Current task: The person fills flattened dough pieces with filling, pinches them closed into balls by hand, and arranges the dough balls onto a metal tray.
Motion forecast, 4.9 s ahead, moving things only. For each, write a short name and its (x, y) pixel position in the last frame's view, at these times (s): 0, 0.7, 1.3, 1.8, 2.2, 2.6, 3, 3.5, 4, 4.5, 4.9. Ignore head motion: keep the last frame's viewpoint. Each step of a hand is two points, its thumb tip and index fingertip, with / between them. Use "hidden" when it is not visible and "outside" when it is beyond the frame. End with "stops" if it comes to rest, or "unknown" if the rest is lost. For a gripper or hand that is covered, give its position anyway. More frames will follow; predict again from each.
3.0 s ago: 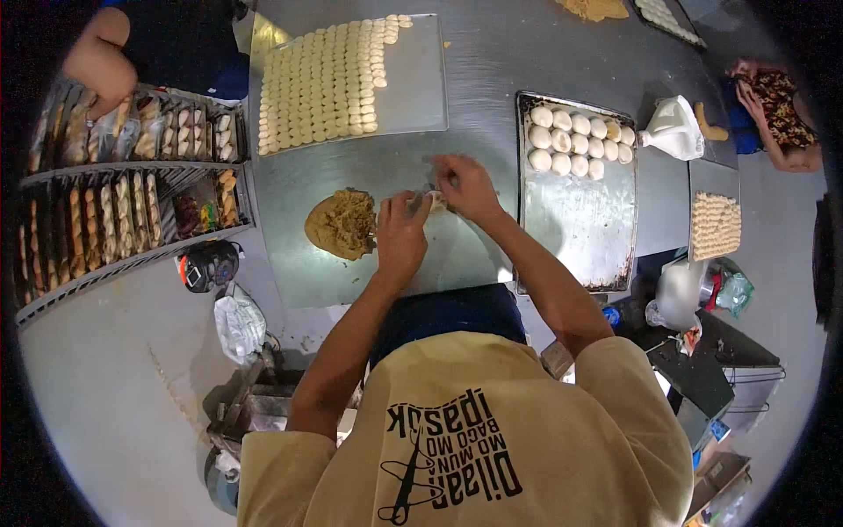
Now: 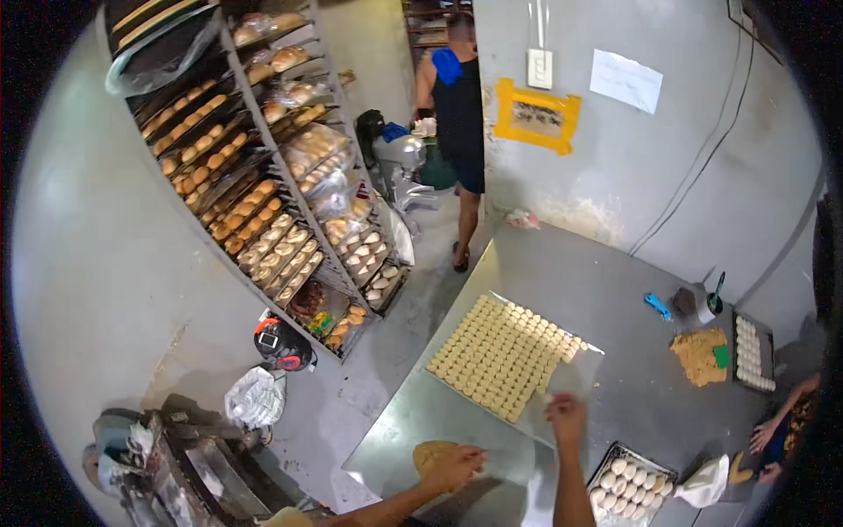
white dough piece: (549, 399) (469, 490) (395, 485) (399, 481) (424, 484) (453, 494) (479, 496) (507, 494) (506, 492) (453, 474) (441, 467)
lump of brown filling: hidden hidden hidden (444, 483) (464, 514) (486, 514) (531, 524) (521, 513) (510, 500) (470, 484) (439, 470)
left hand: (484, 458)/(484, 461) (461, 493)/(470, 494) (394, 490)/(399, 485) (396, 482)/(407, 474) (421, 486)/(430, 476) (452, 494)/(460, 489) (477, 496)/(486, 489) (509, 492)/(514, 486) (507, 487)/(514, 486) (446, 466)/(455, 461) (433, 468)/(448, 458)
right hand: (551, 406)/(554, 401) (469, 495)/(475, 487) (439, 499)/(450, 492) (428, 489)/(444, 480) (473, 504)/(469, 504) (506, 498)/(500, 502) (553, 517)/(543, 506) (545, 496)/(534, 494) (509, 511)/(521, 499) (461, 479)/(465, 473) (466, 468)/(475, 457)

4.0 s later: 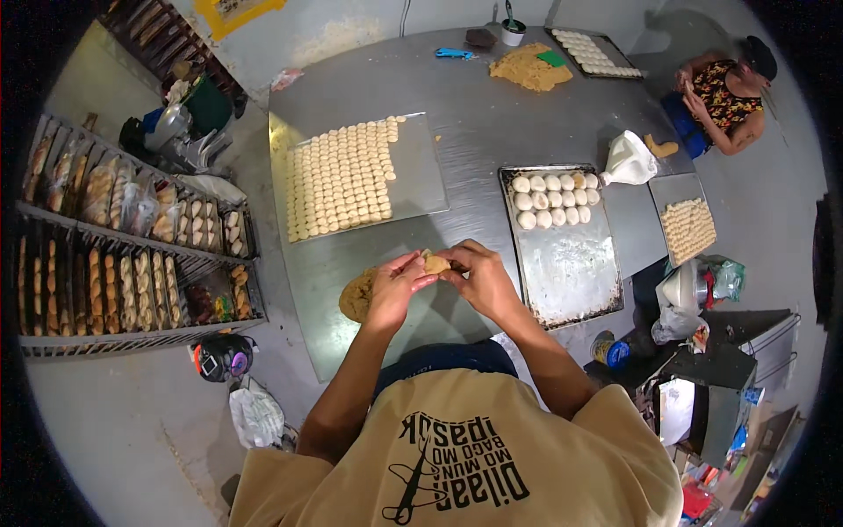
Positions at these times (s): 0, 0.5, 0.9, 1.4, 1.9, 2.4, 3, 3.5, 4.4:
white dough piece: (427, 261) (378, 288) (361, 291) (383, 277) (405, 262) (365, 290) (450, 266) stops
lump of brown filling: (437, 265) (393, 282) (360, 295) (382, 277) (405, 258) (362, 289) (452, 266) hidden hidden
left hand: (421, 256)/(431, 253) (361, 286)/(368, 278) (353, 296)/(358, 280) (424, 263)/(426, 256) (406, 263)/(400, 257) (358, 290)/(364, 279) (449, 264)/(451, 256) (458, 255)/(462, 249) (452, 273)/(449, 271)
right hand: (447, 274)/(443, 254) (384, 286)/(385, 280) (390, 281)/(389, 266) (439, 268)/(438, 254) (423, 273)/(422, 258) (390, 272)/(390, 267) (452, 264)/(451, 253) (463, 257)/(461, 246) (456, 274)/(456, 267)

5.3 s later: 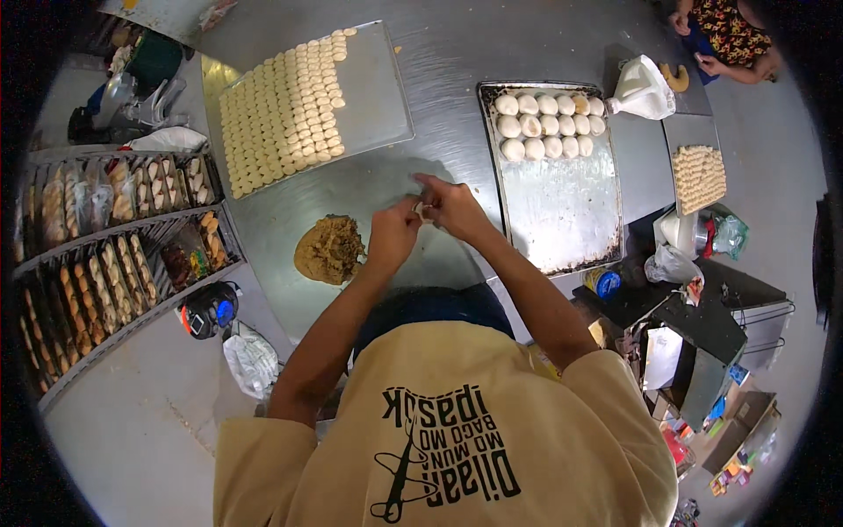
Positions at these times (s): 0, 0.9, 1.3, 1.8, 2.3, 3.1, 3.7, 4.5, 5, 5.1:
white dough piece: (423, 211) (424, 207) (425, 205) (544, 187) (595, 143) (602, 145) stops
white dough piece: hidden hidden hidden hidden hidden hidden hidden (341, 154) (333, 227) (322, 242)
left hand: (421, 217)/(421, 205) (388, 237)/(396, 224) (365, 259)/(366, 253) (429, 236)/(431, 231) (485, 242)/(483, 238) (438, 247)/(434, 239) (341, 262)/(341, 256) (326, 165)/(336, 157) (323, 236)/(326, 214) (315, 250)/(318, 228)
right hand: (425, 213)/(417, 183) (400, 176)/(416, 142) (436, 175)/(444, 146) (541, 195)/(546, 185) (600, 160)/(607, 148) (510, 174)/(513, 161) (373, 116)/(372, 106) (347, 160)/(352, 138) (333, 230)/(331, 214) (324, 243)/(323, 229)

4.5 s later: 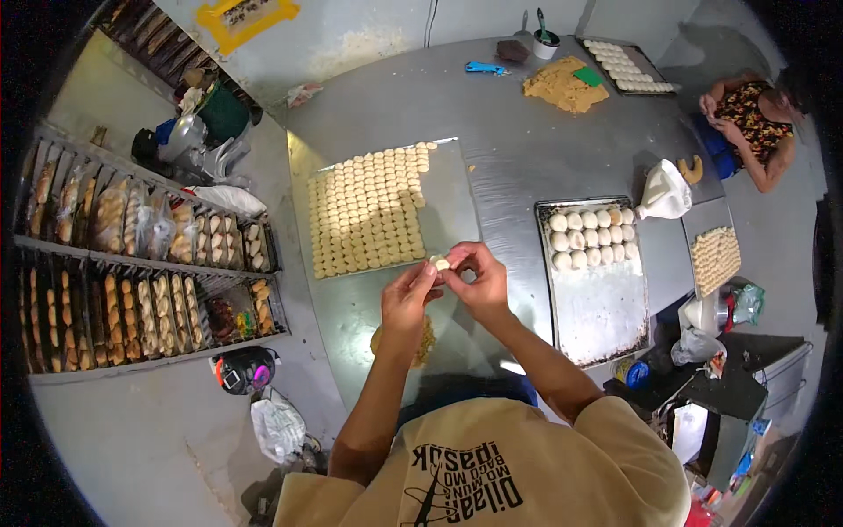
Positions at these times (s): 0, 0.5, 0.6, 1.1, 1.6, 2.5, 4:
white dough piece: (440, 263) (435, 321) (422, 332) (350, 361) (378, 379) (377, 374) (390, 382)
left hand: (430, 271)/(434, 265) (427, 327)/(428, 311) (417, 337)/(419, 321) (348, 362)/(350, 349) (376, 377)/(379, 369) (375, 372)/(378, 366) (387, 377)/(389, 372)
right hand: (443, 269)/(451, 252) (436, 324)/(433, 311) (425, 333)/(423, 322) (432, 360)/(424, 342) (427, 362)/(416, 348) (436, 358)/(429, 342) (441, 349)/(443, 349)

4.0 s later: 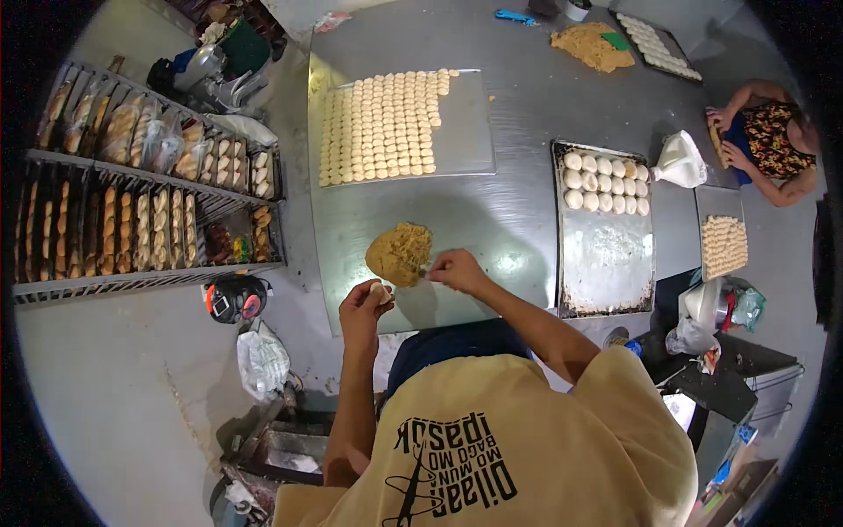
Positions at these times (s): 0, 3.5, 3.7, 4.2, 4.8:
white dough piece: (381, 292) hidden hidden (477, 235) (480, 231)
left hand: (378, 285)/(381, 282) (486, 248)/(488, 228) (486, 245)/(487, 230) (472, 232)/(484, 221) (479, 235)/(488, 227)
right hand: (439, 269)/(440, 270) (498, 245)/(491, 233) (497, 248)/(495, 229) (502, 246)/(496, 208) (494, 236)/(493, 220)

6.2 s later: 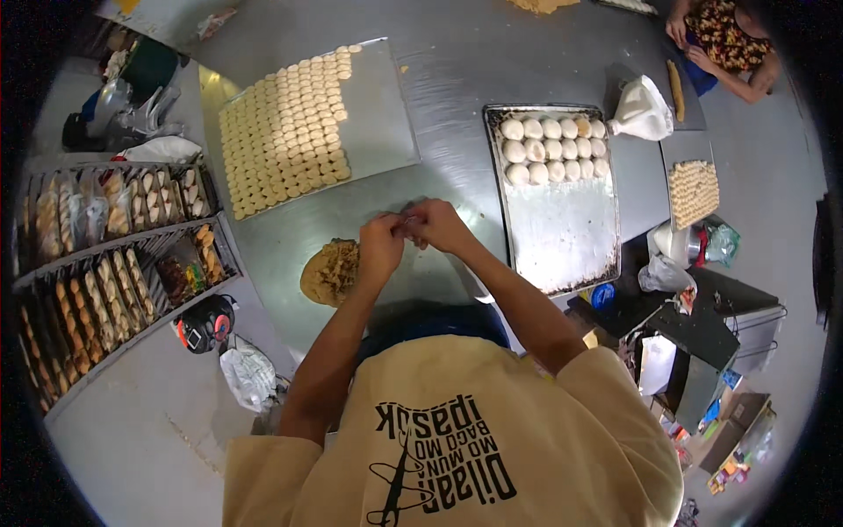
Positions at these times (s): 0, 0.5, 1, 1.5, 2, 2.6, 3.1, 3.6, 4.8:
white dough piece: (406, 224) (414, 223) (415, 226) hidden hidden (539, 207) (539, 202) (536, 185) (536, 185)
left hand: (407, 226)/(404, 215) (408, 233)/(408, 224) (409, 239)/(412, 227) (377, 261)/(387, 237) (384, 276)/(383, 271) (449, 274)/(448, 270) (428, 276)/(427, 273) (387, 267)/(386, 264) (402, 239)/(406, 238)
right hand: (412, 227)/(405, 217) (417, 226)/(409, 208) (422, 236)/(414, 202) (388, 201)/(399, 164) (410, 252)/(409, 234) (512, 215)/(524, 192) (514, 206)/(528, 192) (448, 159)/(456, 140) (512, 208)/(522, 190)

